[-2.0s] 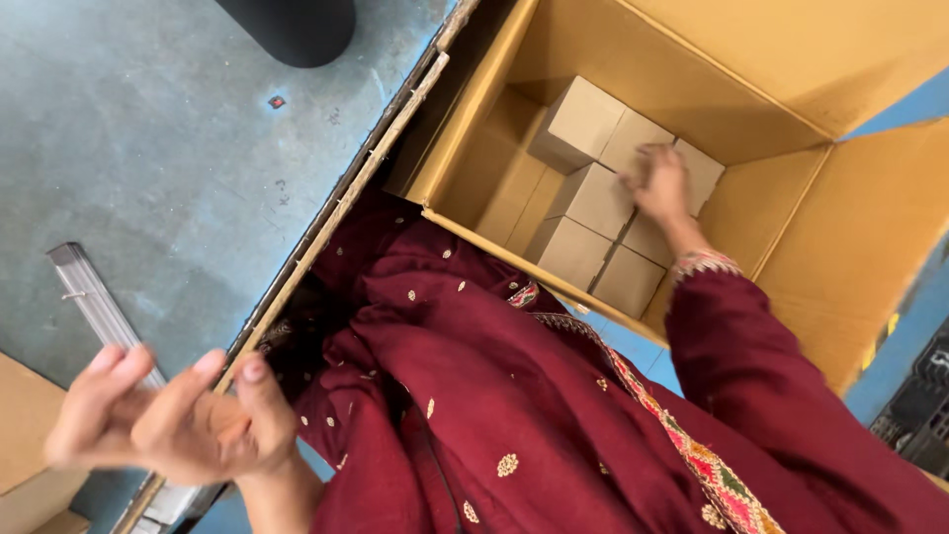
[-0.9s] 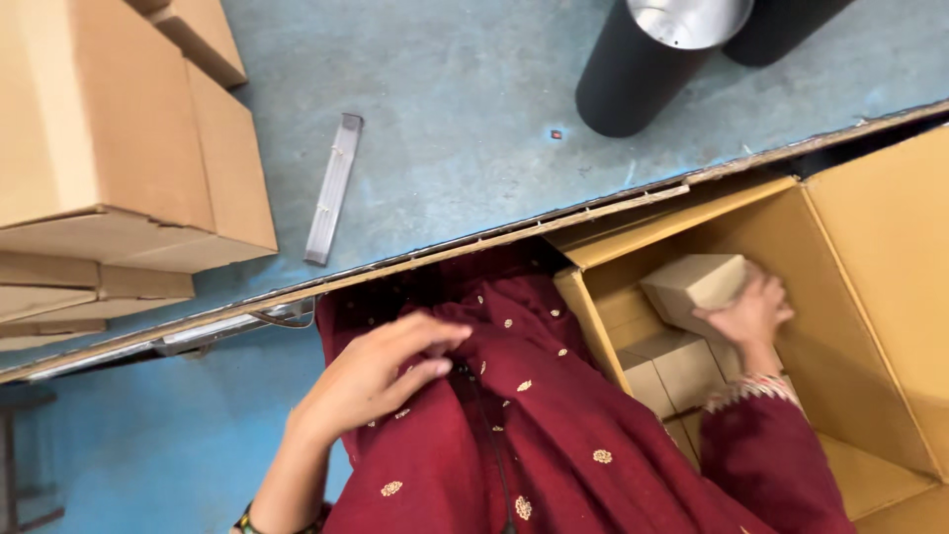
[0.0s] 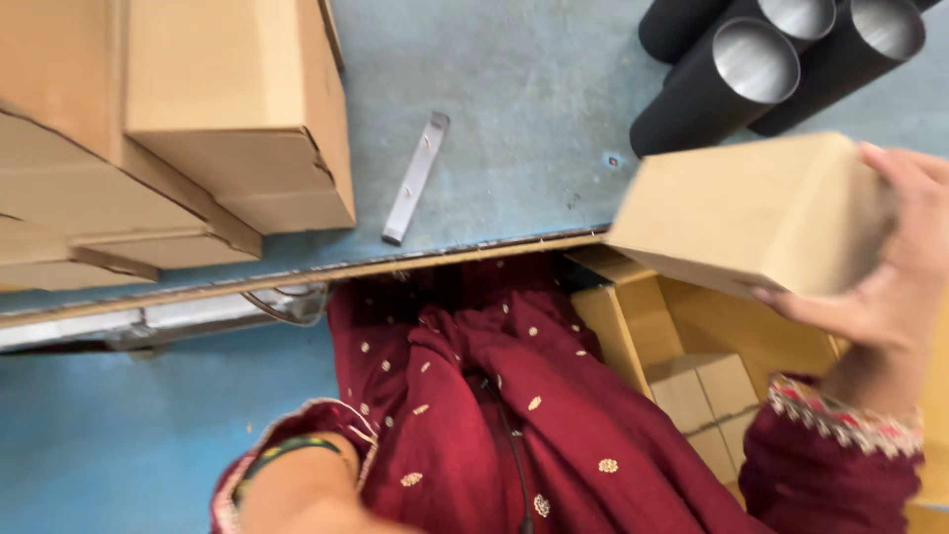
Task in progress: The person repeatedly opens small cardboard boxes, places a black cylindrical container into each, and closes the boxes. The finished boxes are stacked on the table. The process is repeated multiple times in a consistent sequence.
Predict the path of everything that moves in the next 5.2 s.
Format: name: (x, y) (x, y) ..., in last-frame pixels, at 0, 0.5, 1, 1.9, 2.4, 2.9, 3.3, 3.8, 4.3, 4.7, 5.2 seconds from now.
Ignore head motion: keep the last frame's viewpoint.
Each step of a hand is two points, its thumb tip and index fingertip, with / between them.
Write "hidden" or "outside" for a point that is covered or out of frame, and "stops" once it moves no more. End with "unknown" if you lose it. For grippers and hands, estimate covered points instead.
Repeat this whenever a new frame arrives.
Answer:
small cardboard box: (749, 215) (560, 146) (577, 147) (554, 154) (544, 153) (559, 162) (562, 159) (571, 160) (555, 158) (546, 156) (545, 156)
black metal cylinder: hidden hidden hidden (581, 161) (572, 159) (578, 158) (577, 136) (576, 146) (558, 146) (561, 134) (552, 128)
clear plastic bag: hidden hidden hidden hidden hidden hidden (583, 143) (579, 149) (553, 145) (561, 141) (557, 124)
right hand: (752, 284)/(856, 161) (553, 201)/(613, 108) (526, 220)/(604, 178) (522, 219)/(603, 185) (537, 216)/(609, 176) (579, 152)/(592, 75) (640, 74)/(636, 36) (639, 108)/(630, 93) (620, 130)/(610, 121) (591, 126)/(586, 115) (581, 150)/(590, 134)

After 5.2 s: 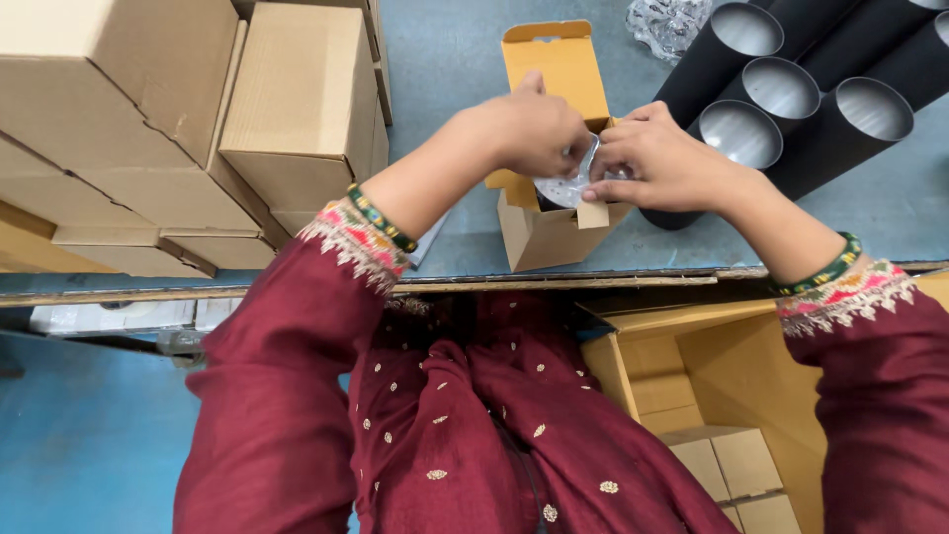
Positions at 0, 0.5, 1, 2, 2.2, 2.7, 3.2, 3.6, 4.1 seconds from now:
small cardboard box: (558, 208) (558, 204) (561, 207) (571, 205) (576, 212) (584, 188) (563, 197) (560, 201) (559, 211)
black metal cylinder: (566, 184) (578, 179) (578, 183) (584, 154) (614, 102) (757, 288) (707, 211) (708, 147) (710, 145)
clear plastic bag: (571, 181) (586, 176) (599, 162) (582, 138) (584, 182) (607, 181) (585, 183) (573, 182) (572, 190)
left hand: (569, 178)/(561, 172) (581, 178)/(573, 183) (564, 186)/(623, 135) (605, 245)/(546, 114) (607, 244)/(544, 113) (591, 241)/(570, 197) (573, 237)/(548, 205) (548, 200)/(529, 205) (542, 203)/(535, 205)
right hand: (590, 204)/(601, 191) (624, 219)/(627, 205) (616, 182)/(626, 174) (574, 193)/(581, 184) (627, 135)/(637, 112) (858, 215)/(867, 250) (729, 201)/(728, 234) (713, 116)/(715, 140) (630, 181)/(593, 159)

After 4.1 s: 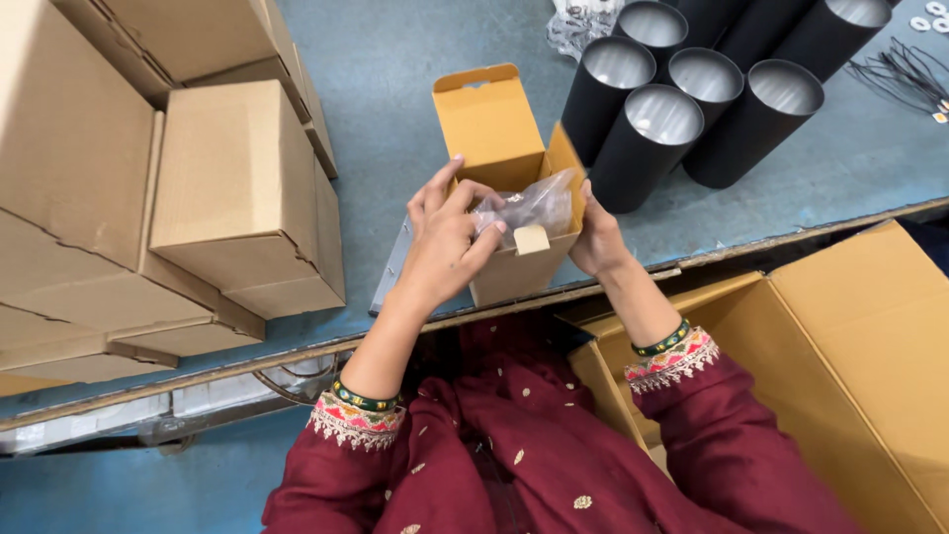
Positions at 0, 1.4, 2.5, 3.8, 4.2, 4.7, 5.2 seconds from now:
small cardboard box: (519, 230) (509, 222) (525, 235) (508, 228) (508, 224) (505, 291) (165, 158)
left hand: (500, 227)/(494, 229) (506, 224)/(482, 166) (519, 257)/(511, 214) (533, 290)/(527, 268) (549, 291)/(535, 261) (525, 346)/(541, 258) (297, 182)/(123, 196)
right hand: (581, 189)/(543, 173) (522, 280)/(527, 241) (530, 300)/(543, 311) (537, 294)/(542, 275) (538, 264)/(547, 263) (544, 379)/(541, 364) (638, 315)/(648, 305)

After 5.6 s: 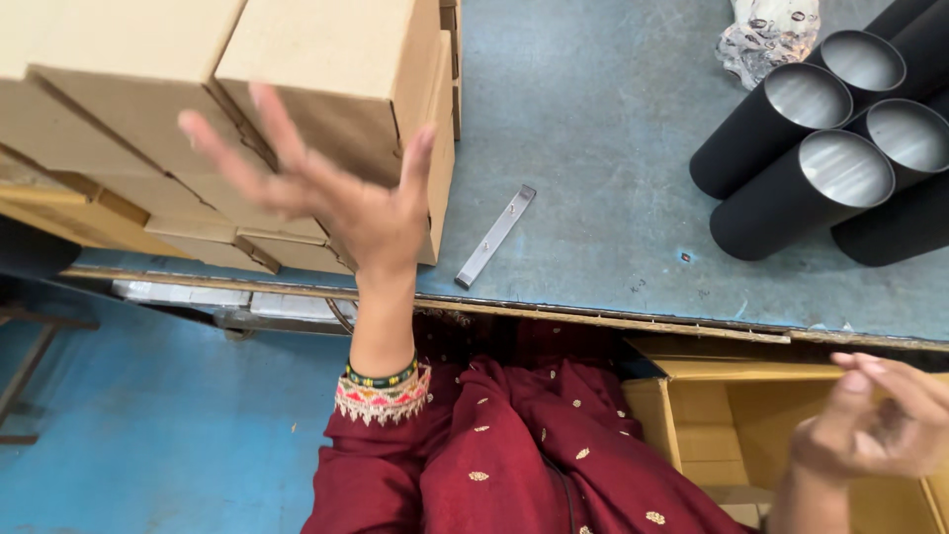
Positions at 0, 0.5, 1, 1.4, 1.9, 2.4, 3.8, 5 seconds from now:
small cardboard box: (802, 520) (802, 520) (802, 520) (802, 520) (805, 522) (798, 505) (649, 277) (629, 224)
left hand: (423, 151)/(285, 121) (590, 329)/(593, 320) (578, 328)/(579, 322) (573, 326)/(571, 321) (571, 327)/(567, 321) (576, 332)/(570, 322) (616, 333)/(593, 253) (573, 195)/(577, 151)
right hand: (857, 384)/(864, 379) (799, 476)/(832, 479) (740, 527)/(792, 485) (727, 510)/(771, 466) (742, 479)/(831, 527) (770, 479)/(849, 533) (659, 295)/(732, 209) (588, 280)/(658, 253)

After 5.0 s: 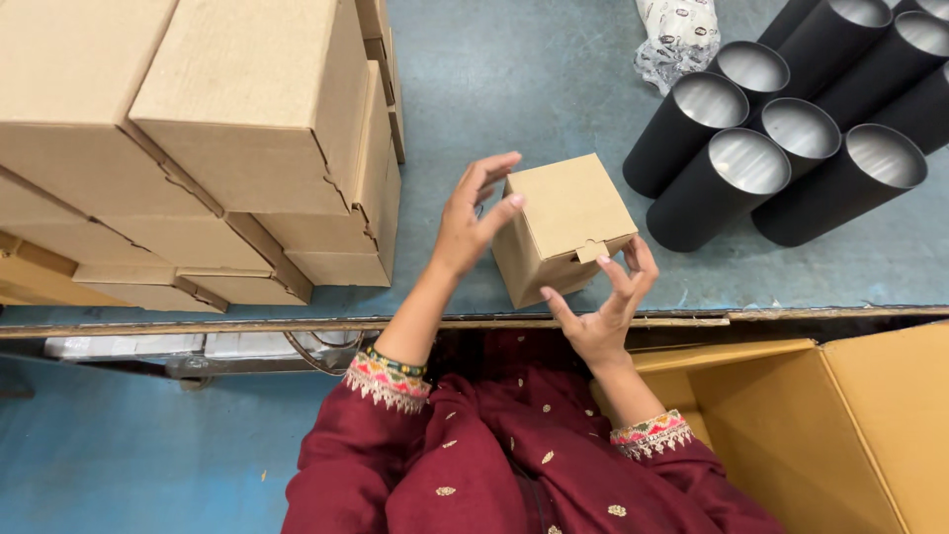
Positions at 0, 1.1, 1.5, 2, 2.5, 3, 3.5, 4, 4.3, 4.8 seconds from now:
small cardboard box: (564, 227) (562, 250) (562, 233) (565, 229) (558, 229) (554, 230) (556, 238) (551, 236) (561, 232) (559, 232)
black metal cylinder: hidden hidden hidden hidden (583, 235) (583, 237) (575, 235) (552, 222) (569, 217) (572, 214)
left hand: (519, 206)/(518, 164) (607, 213)/(583, 158) (563, 72)/(578, 59) (545, 230)/(558, 164) (484, 131)/(498, 114) (506, 170)/(507, 151) (564, 219)/(561, 203) (502, 265)/(500, 245) (516, 267)/(511, 244) (514, 252)/(506, 230)
right hand: (543, 286)/(603, 253) (571, 279)/(610, 265) (572, 280)/(612, 243) (572, 277)/(615, 242) (571, 274)/(612, 241) (595, 266)/(615, 234) (570, 215)/(579, 170) (558, 220)/(579, 168) (631, 165)/(626, 145) (629, 198)/(617, 179)

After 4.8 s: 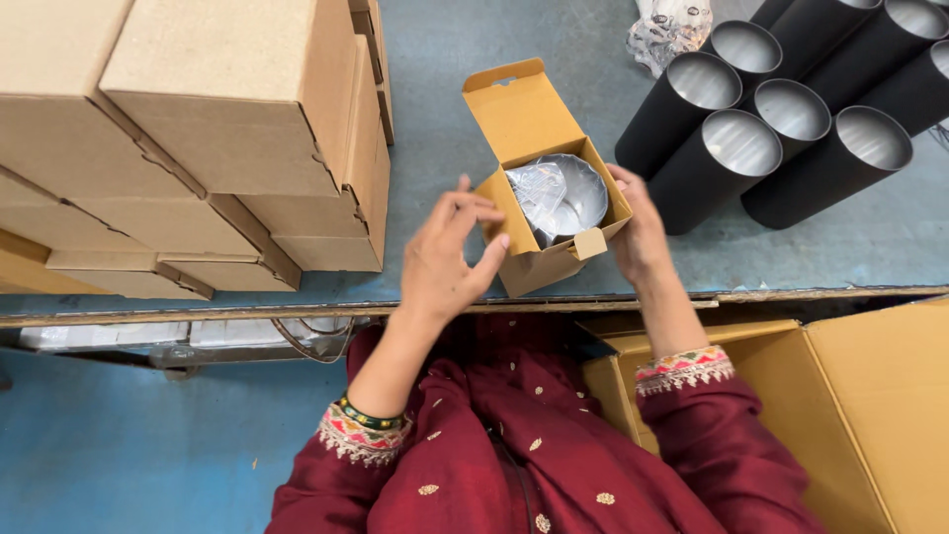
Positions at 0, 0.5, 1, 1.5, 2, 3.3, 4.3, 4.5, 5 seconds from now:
black metal cylinder: (564, 197) (558, 185) (557, 186) (575, 191) (569, 196) (837, 178) (716, 201) stops
clear plastic bag: (546, 194) (558, 192) (557, 180) (584, 189) (585, 203) (616, 190) (592, 210) (579, 215) (557, 226)
left hand: (506, 236)/(498, 214) (552, 213)/(540, 213) (555, 203)/(543, 195) (579, 205)/(569, 205) (574, 205)/(591, 97) (586, 266)/(577, 172) (557, 225)/(540, 233) (550, 228)/(533, 230) (444, 156)/(433, 135)
right hand: (620, 181)/(608, 162) (569, 211)/(564, 200) (557, 217)/(552, 197) (599, 226)/(605, 216) (591, 207)/(595, 200) (856, 222)/(901, 204) (618, 256)/(638, 198) (549, 274)/(618, 202) (556, 261)/(583, 233)

